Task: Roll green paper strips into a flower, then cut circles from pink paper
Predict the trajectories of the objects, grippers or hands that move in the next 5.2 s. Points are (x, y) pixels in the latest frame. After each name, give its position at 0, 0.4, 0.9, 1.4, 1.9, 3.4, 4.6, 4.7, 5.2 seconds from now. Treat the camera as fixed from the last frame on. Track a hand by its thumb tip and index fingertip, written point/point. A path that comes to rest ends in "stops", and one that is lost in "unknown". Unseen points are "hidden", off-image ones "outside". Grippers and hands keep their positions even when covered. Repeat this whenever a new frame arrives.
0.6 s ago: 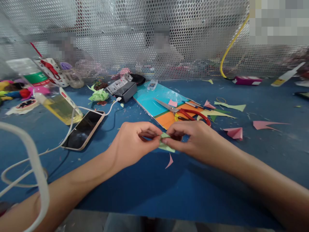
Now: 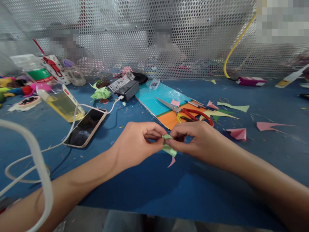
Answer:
folded green paper flower: (168, 145) (169, 142) (167, 137) (165, 135) (167, 136) (167, 134) (163, 128) stops
left hand: (163, 142)/(167, 138) (164, 139)/(167, 132) (161, 133)/(166, 131) (163, 130)/(164, 127) (165, 132)/(165, 134) (166, 141)/(166, 138) (160, 133)/(152, 135) (160, 133)/(152, 134) (162, 136)/(153, 137)
right hand: (169, 139)/(177, 148) (167, 136)/(170, 144) (168, 136)/(169, 140) (169, 132)/(167, 137) (171, 130)/(170, 138) (170, 131)/(172, 137) (177, 134)/(177, 136) (177, 134)/(176, 138) (174, 140)/(164, 140)

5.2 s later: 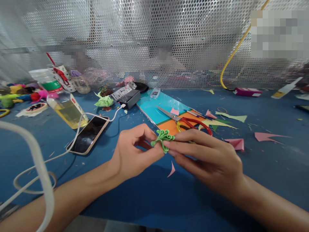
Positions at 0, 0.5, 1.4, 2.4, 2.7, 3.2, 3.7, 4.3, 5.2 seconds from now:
folded green paper flower: (163, 139) (165, 140) (163, 137) (161, 139) (162, 137) (164, 143) (163, 150) stops
left hand: (162, 145)/(154, 146) (163, 144)/(155, 146) (162, 144)/(152, 143) (160, 144)/(158, 140) (163, 141)/(159, 141) (163, 139)/(162, 140) (164, 142)/(168, 143) (162, 142)/(167, 143) (163, 148)/(161, 150)
right hand: (173, 149)/(164, 149) (177, 146)/(181, 150) (173, 145)/(178, 147) (165, 142)/(160, 140) (164, 140)/(163, 138) (167, 136)/(165, 137) (169, 142)/(168, 144) (167, 142)/(167, 148) (168, 145)/(165, 149)

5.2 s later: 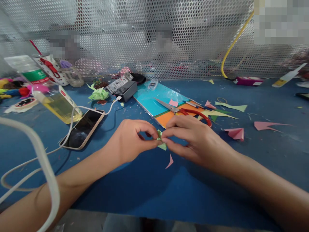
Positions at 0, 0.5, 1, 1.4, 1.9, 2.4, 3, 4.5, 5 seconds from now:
folded green paper flower: (161, 140) (161, 142) (159, 141) (161, 142) (164, 134) (165, 132) (165, 131) (162, 129) (159, 125)
left hand: (160, 140)/(158, 143) (160, 141)/(160, 141) (159, 147)/(155, 146) (162, 131)/(154, 133) (161, 128)/(154, 129) (159, 137)/(157, 136) (159, 132)/(154, 132) (154, 130)/(155, 126) (153, 128)/(153, 123)
right hand: (165, 137)/(162, 141) (165, 140)/(163, 142) (161, 143)/(162, 147) (165, 135)/(165, 139) (169, 128)/(170, 133) (172, 133)/(168, 136) (180, 122)/(173, 116) (182, 131)/(165, 122) (182, 129)/(169, 123)

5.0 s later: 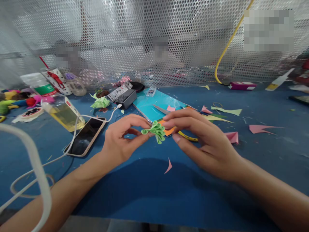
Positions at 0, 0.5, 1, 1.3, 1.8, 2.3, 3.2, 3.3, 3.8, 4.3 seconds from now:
left hand: (151, 135)/(150, 129) (152, 133)/(148, 128) (151, 133)/(149, 128) (151, 132)/(148, 128) (150, 133)/(145, 133) (153, 140)/(150, 139) (152, 134)/(150, 131) stops
right hand: (177, 135)/(163, 129) (177, 134)/(165, 133) (175, 135)/(164, 133) (176, 135)/(165, 133) (173, 135)/(165, 133) (172, 142)/(158, 130) (171, 131)/(163, 121) (171, 131)/(162, 121) (171, 135)/(161, 125) (169, 137)/(166, 131)

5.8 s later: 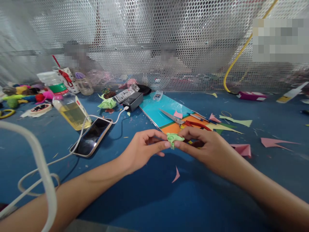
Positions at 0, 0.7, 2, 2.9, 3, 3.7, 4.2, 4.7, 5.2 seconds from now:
folded green paper flower: (174, 139) (170, 146) (172, 151) (176, 155) (177, 157) (174, 153) (173, 150) (174, 154) (174, 153)
left hand: (177, 145)/(170, 141) (177, 149)/(168, 139) (177, 154)/(170, 148) (174, 149)/(178, 145) (174, 151)/(178, 147) (175, 145)/(177, 147) (171, 146)/(172, 148) (169, 148)/(171, 151) (170, 148)/(174, 153)
right hand: (173, 141)/(178, 143) (176, 145)/(171, 148) (172, 145)/(172, 145) (173, 143)/(178, 151) (173, 145)/(178, 153) (174, 145)/(176, 151) (175, 142)/(175, 149) (173, 145)/(174, 151) (175, 145)/(178, 153)

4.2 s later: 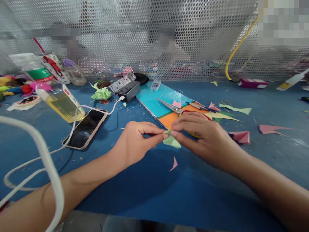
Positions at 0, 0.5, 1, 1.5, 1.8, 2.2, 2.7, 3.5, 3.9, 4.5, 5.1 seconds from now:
folded green paper flower: (170, 140) (171, 144) (172, 143) (170, 143) (169, 141) (168, 142) (163, 144) (170, 138) (169, 141) (167, 133) (173, 126)
left hand: (168, 135)/(169, 138) (166, 138)/(168, 141) (167, 138)/(172, 142) (166, 137)/(166, 141) (166, 138)/(163, 141) (166, 141)/(161, 144) (169, 151)/(160, 143) (165, 139)/(167, 142) (167, 144)/(164, 147) (166, 141)/(165, 143) (166, 138)/(166, 128)
right hand: (172, 131)/(172, 139) (170, 134)/(171, 141) (173, 134)/(175, 142) (172, 135)/(172, 142) (173, 135)/(171, 140) (172, 138)/(171, 143) (168, 143)/(167, 150) (174, 135)/(176, 140) (174, 137)/(172, 145) (175, 140)/(170, 144) (183, 129)/(174, 115)

